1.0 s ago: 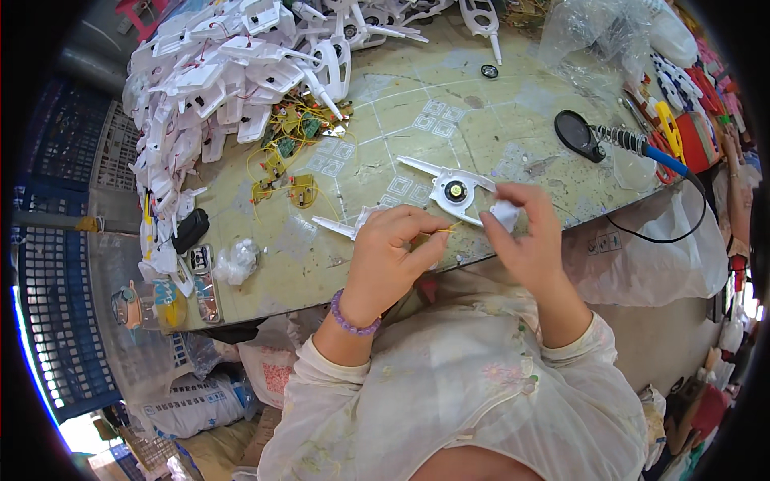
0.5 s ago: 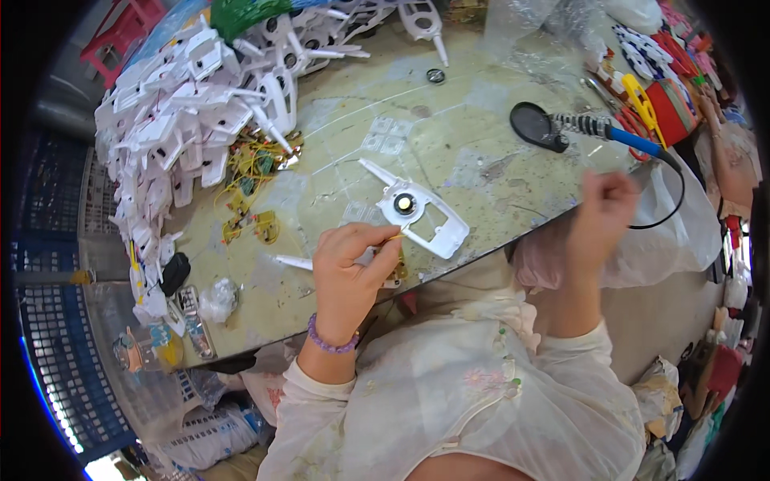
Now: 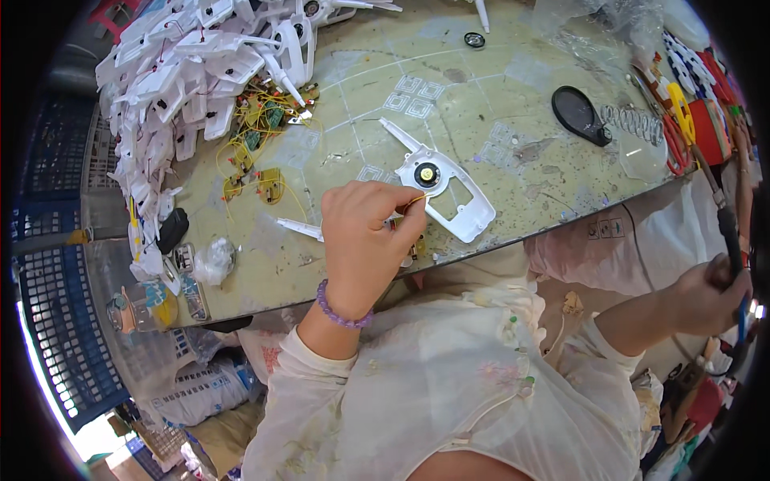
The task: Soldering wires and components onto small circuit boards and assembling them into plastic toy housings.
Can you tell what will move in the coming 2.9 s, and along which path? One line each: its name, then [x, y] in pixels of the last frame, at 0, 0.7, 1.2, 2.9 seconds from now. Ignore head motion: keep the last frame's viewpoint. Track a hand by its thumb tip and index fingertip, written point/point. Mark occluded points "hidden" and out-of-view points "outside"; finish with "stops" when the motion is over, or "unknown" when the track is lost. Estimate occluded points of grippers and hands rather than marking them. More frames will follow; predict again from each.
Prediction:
blue and black soldering iron: [730, 234] [539, 181] [524, 179] [522, 182]
small circuit board with yellow wires: [410, 238] [438, 200] stops
left hand: [418, 207]/[416, 199] [425, 200]/[426, 195] stops
right hand: [737, 254]/[740, 249] [582, 213]/[580, 199] [567, 219]/[566, 206] [576, 227]/[576, 207]

